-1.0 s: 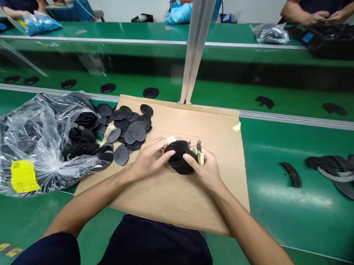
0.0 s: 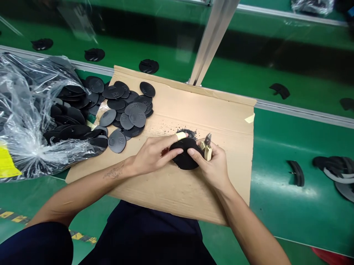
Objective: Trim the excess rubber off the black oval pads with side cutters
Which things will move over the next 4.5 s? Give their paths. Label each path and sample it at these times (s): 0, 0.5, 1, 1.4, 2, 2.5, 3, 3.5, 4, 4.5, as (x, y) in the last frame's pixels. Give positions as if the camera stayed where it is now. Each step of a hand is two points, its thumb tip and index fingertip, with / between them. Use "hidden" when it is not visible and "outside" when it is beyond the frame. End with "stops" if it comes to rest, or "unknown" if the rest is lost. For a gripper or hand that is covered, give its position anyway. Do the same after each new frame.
side cutters with cream handles: (207, 147) (209, 147) (209, 148) (208, 157) (200, 165) (200, 165) (200, 168) (206, 157) (194, 153) (194, 154)
black oval pad: (184, 151) (184, 151) (185, 152) (182, 151) (179, 158) (179, 160) (179, 163) (176, 149) (177, 152) (178, 153)
curved black rubber piece: (190, 160) (190, 161) (191, 161) (193, 153) (187, 160) (187, 161) (186, 164) (185, 151) hidden hidden
left hand: (183, 149)/(189, 137) (183, 150)/(187, 136) (183, 150)/(188, 138) (186, 152)/(186, 146) (183, 157)/(187, 152) (183, 159)/(187, 153) (182, 161)/(189, 155) (181, 153)/(185, 141) (184, 157)/(185, 149) (184, 158)/(186, 149)
right hand: (186, 146)/(193, 149) (187, 145)/(194, 148) (187, 145)/(194, 149) (189, 149)/(193, 150) (185, 157)/(183, 158) (187, 157)/(185, 159) (187, 158)/(183, 160) (188, 152)/(189, 148) (193, 149)/(185, 143) (195, 149)/(189, 151)

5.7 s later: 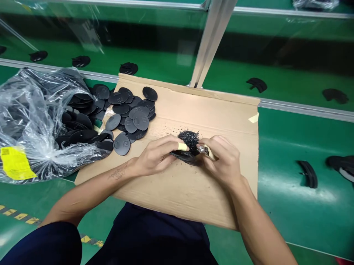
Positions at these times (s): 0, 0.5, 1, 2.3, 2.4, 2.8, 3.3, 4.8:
side cutters with cream handles: (206, 151) (199, 156) (199, 158) (203, 159) (204, 159) (203, 159) (201, 162) (190, 162)
black oval pad: (184, 156) (185, 160) (184, 162) (182, 151) (182, 152) (181, 152) (185, 134) (151, 72)
curved black rubber piece: (192, 158) (196, 164) (196, 166) (188, 155) (188, 155) (189, 155) (197, 144) hidden
left hand: (177, 150)/(187, 149) (182, 155)/(189, 152) (183, 158)/(189, 155) (181, 151)/(181, 144) (181, 151)/(181, 144) (187, 162)/(182, 148) (177, 128)/(181, 124) (228, 98)/(226, 98)
right hand: (202, 145)/(196, 145) (194, 148)/(193, 147) (196, 147)/(195, 149) (195, 152)/(191, 152) (195, 152)/(191, 152) (201, 150)/(193, 152) (207, 146)/(199, 152) (196, 155)/(192, 154)

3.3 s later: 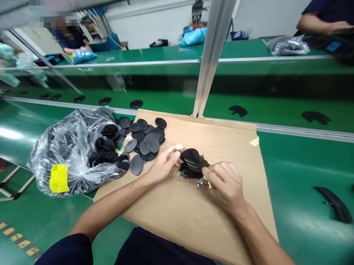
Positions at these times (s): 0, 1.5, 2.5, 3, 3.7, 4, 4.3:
side cutters with cream handles: (204, 183) (195, 183) (216, 172) (229, 167) (215, 170) (212, 172) (213, 174)
black oval pad: (190, 158) (161, 107) stops
black oval pad: (160, 123) (160, 123) (160, 123) (169, 116) (190, 166) (188, 167) (190, 169)
curved black rubber piece: (238, 110) (238, 110) (196, 157) (209, 156) (202, 169) stops
left hand: (181, 151)/(185, 148) (225, 126)/(223, 126) (198, 157)/(198, 152) (170, 119)/(170, 117) (188, 161)/(189, 155) (189, 163)/(188, 156) (190, 168)/(187, 166)
right hand: (208, 168)/(202, 172) (200, 176)/(196, 175) (211, 166)/(207, 166) (213, 159)/(216, 166) (197, 165)/(199, 165) (194, 166)/(196, 166) (195, 169)/(198, 164)

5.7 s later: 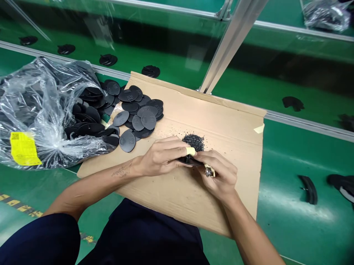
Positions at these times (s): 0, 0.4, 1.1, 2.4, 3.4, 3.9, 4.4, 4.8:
side cutters with cream handles: (209, 171) (210, 170) (205, 160) (205, 153) (212, 167) (209, 174) (204, 159) (203, 161)
black oval pad: (188, 161) (190, 159) (191, 159) (190, 154) (191, 156) (194, 160) (194, 164) (195, 165)
left hand: (190, 160)/(193, 156) (194, 164)/(195, 155) (193, 164)/(196, 156) (192, 156)/(193, 148) (187, 154)/(191, 148) (181, 149)/(191, 152) (188, 156)/(196, 156) (189, 160)/(197, 159)
right hand: (198, 161)/(192, 160) (198, 162)/(191, 160) (203, 155)/(194, 148) (209, 152)/(201, 146) (203, 156)/(201, 155) (197, 164)/(196, 165) (203, 153)/(199, 151) (201, 151)/(200, 151)

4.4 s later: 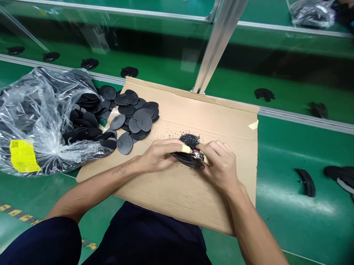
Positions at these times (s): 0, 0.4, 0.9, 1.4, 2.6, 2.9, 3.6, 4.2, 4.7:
side cutters with cream handles: (200, 156) (198, 158) (199, 156) (206, 149) (195, 157) (187, 161) (182, 163) (239, 156) (217, 152)
black oval pad: (186, 160) (186, 162) (184, 157) (183, 154) (179, 83) (177, 83) (163, 77) stops
curved black rubber piece: (196, 164) (196, 165) (195, 159) (194, 154) hidden hidden hidden hidden hidden
curved black rubber piece: (264, 93) (264, 93) (264, 93) (264, 93) (264, 93) (264, 93) (302, 97) hidden hidden
left hand: (183, 154)/(191, 154) (184, 158)/(191, 157) (186, 161)/(192, 154) (182, 153)/(186, 149) (186, 73)/(182, 73) (182, 75)/(178, 82) (253, 106)/(258, 106) (235, 106)/(231, 103) (150, 116)/(149, 108)
right hand: (198, 151)/(194, 149) (196, 149)/(196, 148) (207, 154)/(197, 152) (205, 148)/(198, 144) (203, 154)/(196, 151) (194, 157)/(191, 155) (188, 163)/(187, 161) (229, 146)/(248, 125) (200, 144)/(203, 149)

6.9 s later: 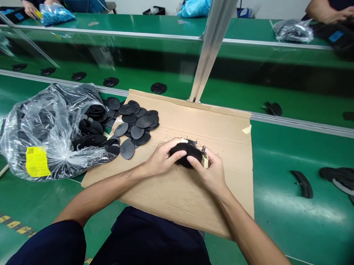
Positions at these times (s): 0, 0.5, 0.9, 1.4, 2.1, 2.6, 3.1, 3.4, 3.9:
side cutters with cream handles: (205, 157) (206, 159) (204, 165) (203, 166) (204, 166) (204, 167) (204, 171) (206, 169) (198, 174)
black oval pad: (181, 153) (181, 154) (177, 156) (179, 159) (181, 160) (183, 162) (185, 164) (181, 164) (174, 172)
curved black rubber piece: (194, 156) (192, 155) (186, 157) (184, 158) (190, 159) (191, 159) (194, 160) (192, 159) (186, 162)
left hand: (186, 151)/(189, 144) (185, 155)/(187, 151) (187, 164)/(187, 150) (186, 163)/(188, 152) (188, 166)/(192, 153) (185, 161)/(193, 155) (187, 163)/(193, 157) (186, 158)/(191, 159) (188, 165)/(181, 168)
right hand: (187, 153)/(188, 148) (188, 154)/(191, 151) (190, 159)/(187, 159) (189, 160)/(186, 159) (191, 160)/(188, 160) (193, 160)/(189, 158) (195, 162)/(188, 162) (192, 161)/(189, 162) (192, 165)/(187, 171)

